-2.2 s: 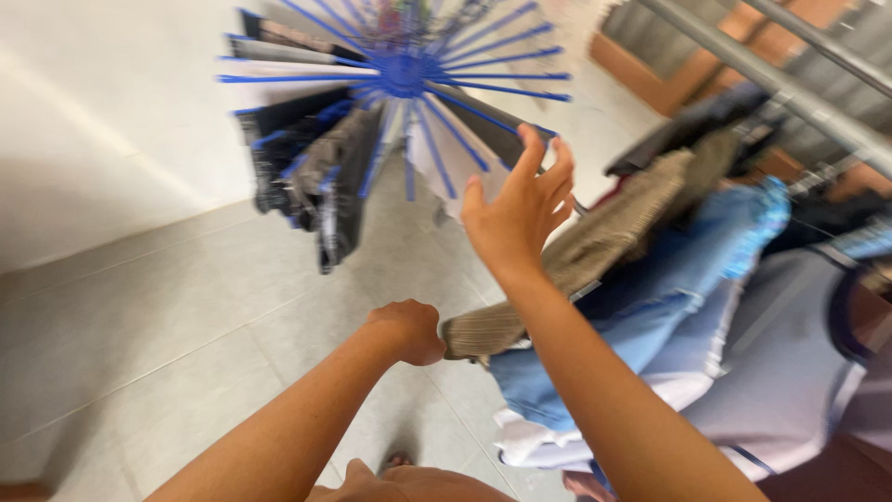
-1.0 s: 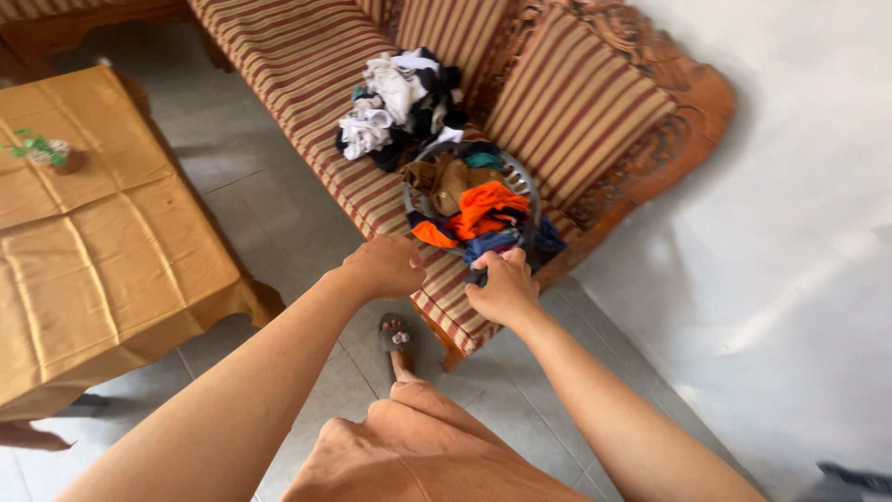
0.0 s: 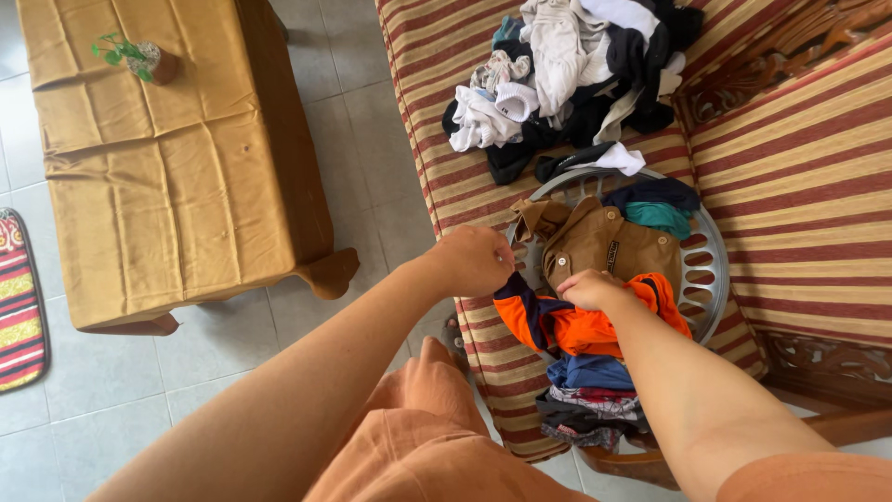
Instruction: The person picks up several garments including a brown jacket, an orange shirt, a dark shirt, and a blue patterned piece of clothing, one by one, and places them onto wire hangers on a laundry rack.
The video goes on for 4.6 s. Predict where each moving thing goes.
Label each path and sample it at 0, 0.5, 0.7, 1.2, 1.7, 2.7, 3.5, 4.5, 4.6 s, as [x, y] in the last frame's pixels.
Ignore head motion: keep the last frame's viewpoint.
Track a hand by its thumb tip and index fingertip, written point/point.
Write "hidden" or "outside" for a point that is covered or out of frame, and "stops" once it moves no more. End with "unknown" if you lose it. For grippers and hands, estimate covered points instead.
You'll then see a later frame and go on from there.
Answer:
brown uniform jacket: [606, 245] [597, 240] [605, 239] outside outside hidden hidden hidden hidden
left hand: [506, 268]/[508, 268] [533, 266]/[534, 265] [544, 258]/[543, 257] [623, 235]/[629, 156] outside unknown
right hand: [567, 294]/[560, 290] [587, 273]/[593, 276] [625, 261]/[623, 256] outside/[890, 221] unknown

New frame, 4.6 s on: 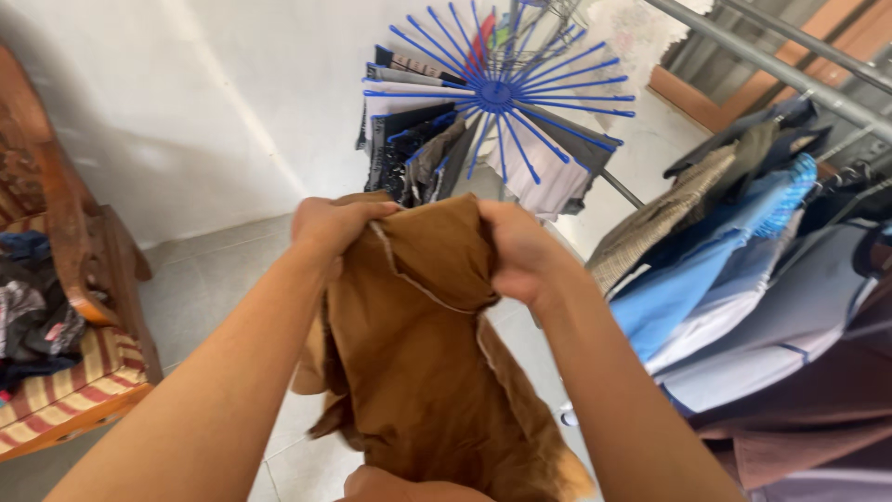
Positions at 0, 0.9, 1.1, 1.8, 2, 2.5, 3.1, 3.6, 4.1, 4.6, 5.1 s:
brown uniform jacket: [425, 356] [422, 262] [435, 290] [351, 343] [381, 270] [528, 328] [423, 242] [406, 277] [400, 276] [426, 274] [382, 142]
left hand: [393, 206]/[372, 217] [344, 231]/[338, 201] [299, 228]/[301, 213] [473, 209]/[462, 212] [574, 258]/[562, 255] [502, 206]/[500, 221] [294, 166]/[287, 176] [312, 165]/[286, 171] [399, 170]/[408, 153] [333, 216]/[305, 203] [330, 168]/[328, 169]
right hand: [463, 206]/[432, 214] [610, 140]/[607, 152] [652, 133]/[647, 145] [404, 264]/[383, 259] [420, 248]/[407, 238] [434, 248]/[422, 243] [570, 204]/[547, 201] [564, 216]/[563, 195] [436, 192]/[425, 162] [481, 155]/[469, 150] [464, 197]/[467, 162]

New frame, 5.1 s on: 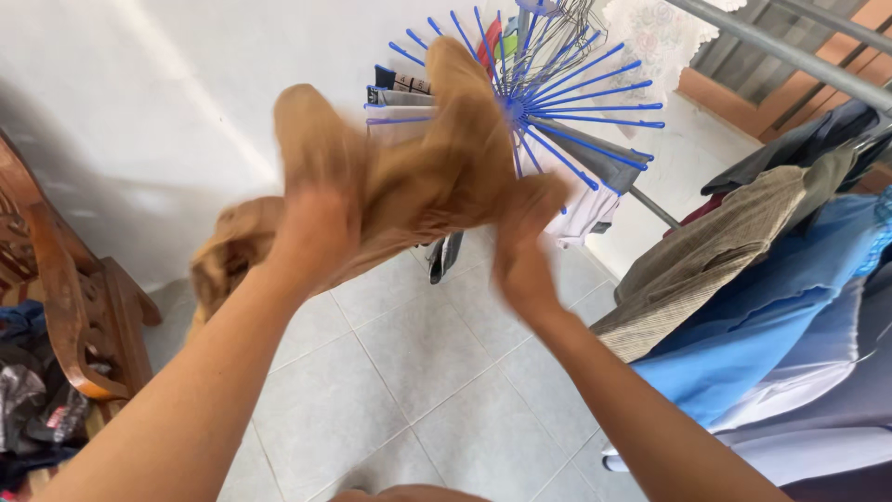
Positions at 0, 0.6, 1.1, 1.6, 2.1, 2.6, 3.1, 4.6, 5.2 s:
brown uniform jacket: [404, 181] [418, 302] [395, 211] [430, 204] [439, 197] [423, 207] [411, 203] [398, 231] [416, 226]
wire hanger: hidden hidden hidden [586, 51] [605, 47] [637, 83] [590, 92] [455, 220] [446, 199]
left hand: [347, 214]/[345, 213] [394, 256]/[386, 244] [439, 135]/[420, 144] [450, 109]/[425, 119] [460, 104]/[436, 117] [439, 108]/[420, 128] [413, 133]/[403, 130] [451, 139]/[438, 145] [434, 103]/[427, 112]
right hand: [497, 238]/[500, 200] [501, 230]/[500, 228] [566, 111]/[559, 106] [601, 28]/[605, 28] [616, 22]/[615, 26] [657, 35]/[660, 33] [619, 30]/[623, 31] [466, 199]/[449, 204] [466, 197]/[443, 207]

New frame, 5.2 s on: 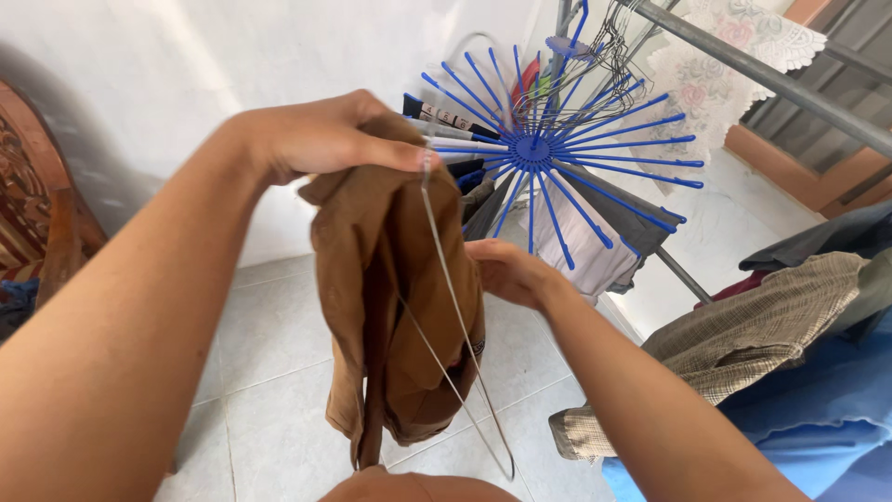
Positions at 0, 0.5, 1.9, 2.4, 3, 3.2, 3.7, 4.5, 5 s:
brown uniform jacket: [397, 300] [403, 237] [446, 262] [476, 289] [508, 247] [506, 239] [527, 294] [730, 364] [802, 368]
wire hanger: [435, 272] [415, 210] [472, 198] [508, 209] [514, 171] [530, 154] [606, 165] outside outside
left hand: [428, 170]/[425, 169] [386, 164]/[368, 160] [433, 171]/[431, 166] [480, 222]/[444, 221] [510, 156]/[485, 168] [532, 141]/[497, 151] [600, 151]/[577, 158] outside outside
right hand: [467, 251]/[442, 255] [537, 211]/[530, 182] [483, 92]/[511, 88] [512, 113]/[534, 105] [631, 66]/[634, 32] [603, 216]/[595, 191] [623, 158]/[591, 159] outside outside

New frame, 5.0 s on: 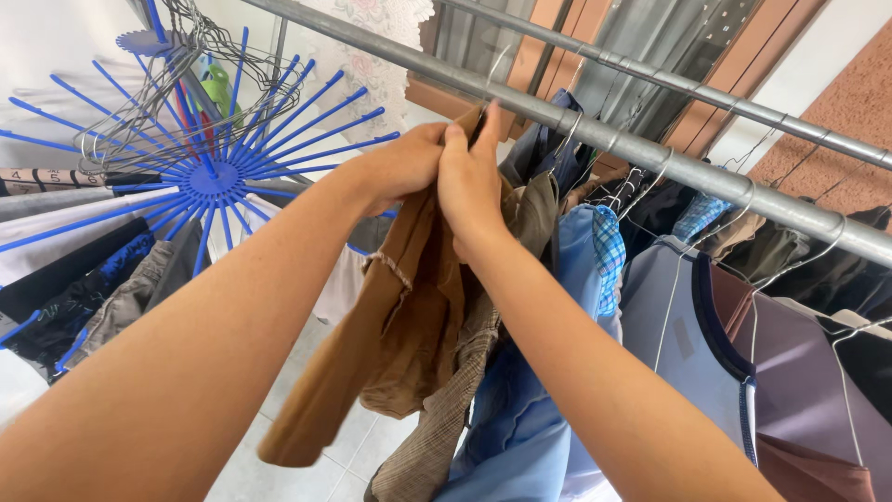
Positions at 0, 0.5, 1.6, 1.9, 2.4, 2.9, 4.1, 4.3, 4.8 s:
brown uniform jacket: [397, 314] [388, 330] [442, 258] [426, 258] [410, 271] [426, 257] stops
wire hanger: [467, 160] [451, 184] [414, 172] [414, 172] [414, 172] hidden hidden hidden hidden
left hand: [466, 146]/[480, 148] [452, 167]/[457, 174] [377, 293]/[370, 275] [327, 334]/[330, 330] [277, 438]/[278, 417] outside unknown
right hand: [456, 123]/[498, 97] [452, 149]/[468, 135] [432, 144]/[465, 145] [429, 175]/[426, 175] [418, 179]/[456, 151] [98, 389]/[131, 303] unknown

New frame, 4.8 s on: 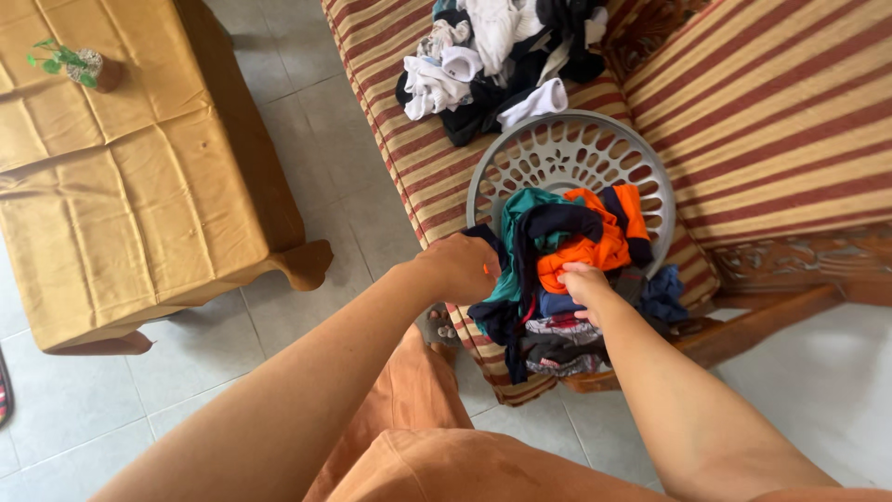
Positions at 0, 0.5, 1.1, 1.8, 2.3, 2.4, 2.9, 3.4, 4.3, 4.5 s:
orange shirt with navy trim: [592, 244] [614, 245] [824, 258] outside outside outside hidden hidden hidden hidden
left hand: [480, 282]/[493, 282] [514, 269]/[522, 269] [693, 240]/[725, 178] outside unknown
right hand: [560, 278]/[564, 266] [662, 241]/[664, 236] outside unknown

